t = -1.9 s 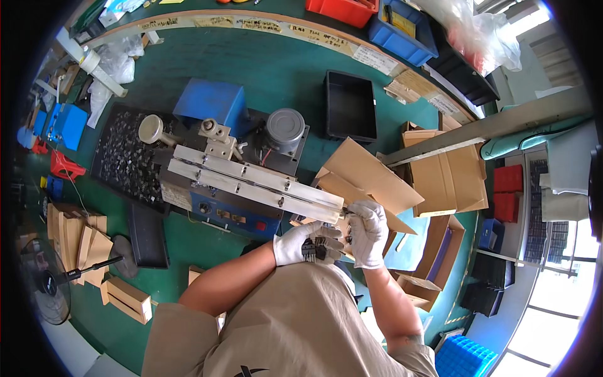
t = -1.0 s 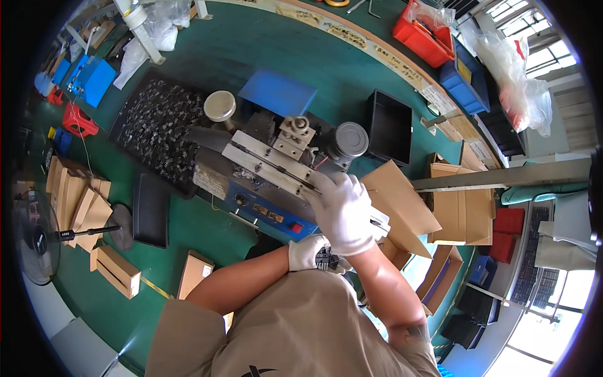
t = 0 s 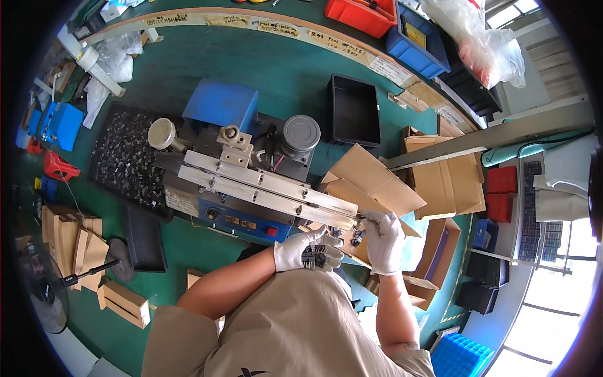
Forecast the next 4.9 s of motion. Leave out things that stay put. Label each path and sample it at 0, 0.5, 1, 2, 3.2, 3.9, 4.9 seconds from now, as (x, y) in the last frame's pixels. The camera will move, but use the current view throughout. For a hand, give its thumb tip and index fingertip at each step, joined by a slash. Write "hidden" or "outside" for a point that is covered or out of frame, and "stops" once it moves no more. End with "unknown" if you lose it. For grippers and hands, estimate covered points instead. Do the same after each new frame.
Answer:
bunch of small black electronic components: (314, 256) (320, 255) (322, 258) (323, 255) (326, 258) (329, 260) (322, 259)
left hand: (321, 227)/(338, 244) (325, 225)/(345, 239) (330, 226)/(348, 236) (329, 224)/(349, 241) (336, 230)/(347, 242) (345, 240)/(351, 250) (337, 241)/(346, 245)
right hand: (369, 224)/(368, 216) (363, 232)/(367, 218) (341, 256)/(334, 245) (360, 224)/(363, 218) (345, 249)/(347, 242) (355, 243)/(352, 243) (360, 224)/(364, 214)

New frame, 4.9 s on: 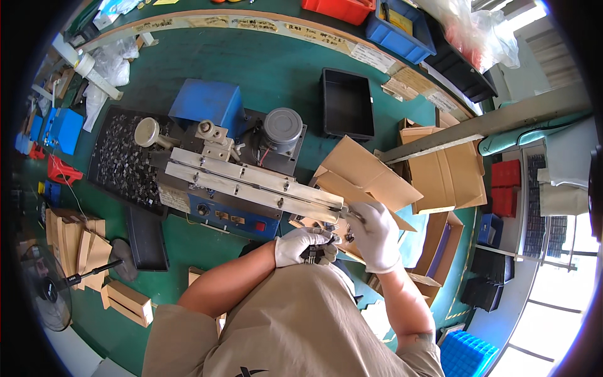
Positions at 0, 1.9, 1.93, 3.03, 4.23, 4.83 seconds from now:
left hand: (328, 236)/(337, 240) (317, 218)/(335, 230) (317, 218)/(336, 230) (317, 218)/(340, 232) (322, 222)/(338, 232) (323, 221)/(341, 236)
right hand: (347, 217)/(352, 207) (325, 241)/(332, 234) (328, 241)/(334, 235) (358, 216)/(352, 207) (320, 258)/(323, 247) (362, 221)/(365, 215)

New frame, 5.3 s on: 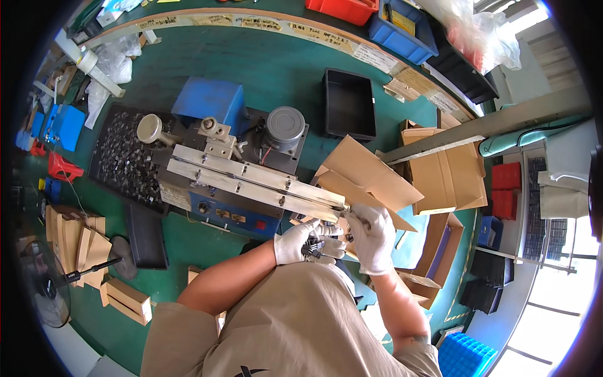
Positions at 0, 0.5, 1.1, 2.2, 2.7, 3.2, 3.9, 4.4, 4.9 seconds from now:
right hand: (346, 222)/(349, 212) (333, 247)/(332, 242) (360, 216)/(359, 209) (327, 251)/(326, 239) (348, 241)/(343, 232) (356, 219)/(355, 211) (348, 220)/(349, 212) (332, 243)/(334, 236) (355, 215)/(354, 209)

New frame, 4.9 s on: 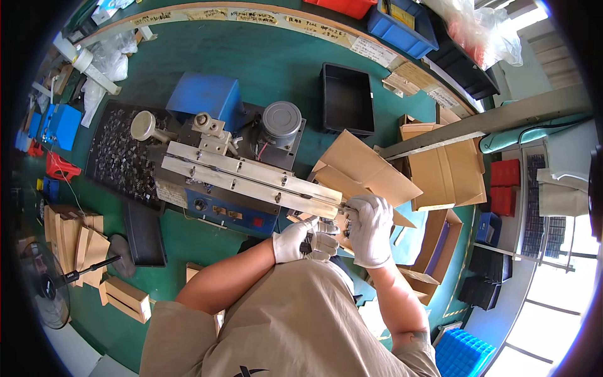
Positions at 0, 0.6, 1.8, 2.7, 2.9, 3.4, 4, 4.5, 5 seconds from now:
left hand: (315, 215)/(336, 229) (319, 213)/(338, 227) (328, 221)/(338, 232) (325, 220)/(337, 228) (327, 221)/(340, 228) (324, 217)/(336, 229) (327, 222)/(333, 230) (315, 213)/(334, 223) (318, 215)/(336, 231)
right hand: (353, 212)/(352, 206) (336, 236)/(336, 223) (358, 221)/(360, 218) (345, 227)/(351, 218) (333, 235)/(335, 230) (356, 224)/(356, 215) (351, 213)/(347, 197) (315, 252)/(318, 237) (356, 219)/(356, 210)

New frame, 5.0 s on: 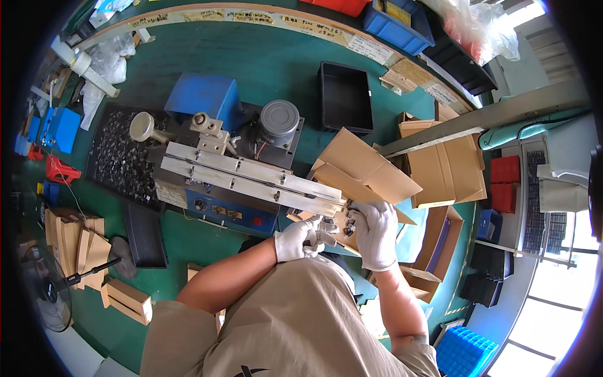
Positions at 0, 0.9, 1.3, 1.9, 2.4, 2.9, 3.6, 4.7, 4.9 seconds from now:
pile of small black components with metal leads: (349, 224) (349, 224) (349, 224) (349, 224) (349, 224) (403, 208) (369, 201) (380, 206) (380, 208)
left hand: (318, 214)/(336, 230) (329, 232)/(338, 221) (310, 206)/(329, 213) (302, 209)/(323, 215) (296, 228)/(294, 222) (294, 228)/(288, 217) (284, 226)/(282, 222) (277, 226)/(272, 223) (279, 224)/(271, 222)
right hand: (356, 217)/(355, 208) (317, 249)/(314, 237) (362, 212)/(360, 205) (349, 210)/(356, 194) (347, 240)/(354, 210) (336, 227)/(345, 203) (309, 213)/(299, 203) (332, 240)/(307, 210) (324, 236)/(312, 217)

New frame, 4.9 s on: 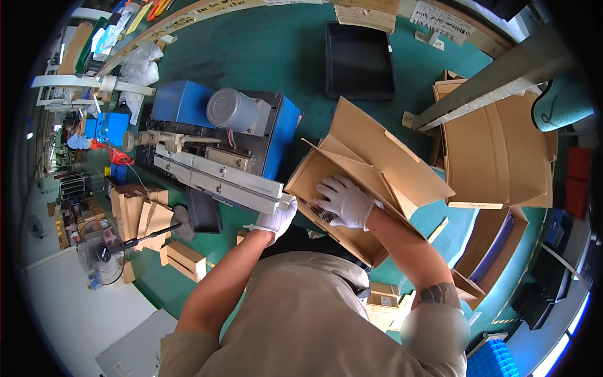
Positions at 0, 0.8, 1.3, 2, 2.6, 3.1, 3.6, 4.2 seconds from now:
pile of small black components with metal leads: (326, 212) (324, 198) (321, 173) (233, 228) (137, 258) (120, 258) (103, 258) (110, 262)
small black electronic component: hidden hidden hidden hidden hidden hidden (299, 230) (317, 199)
left hand: (293, 203)/(288, 200) (309, 191)/(323, 197) (326, 186)/(339, 192) (304, 203)/(310, 213) (307, 202)/(320, 213) (312, 203)/(324, 216) (313, 214)/(326, 219) (317, 200)/(331, 218)
right hand: (333, 222)/(319, 200) (341, 204)/(343, 195) (334, 222)/(336, 207) (362, 203)/(370, 201) (342, 216)/(337, 203) (310, 206)/(296, 189) (292, 231)/(298, 219) (321, 208)/(316, 197)

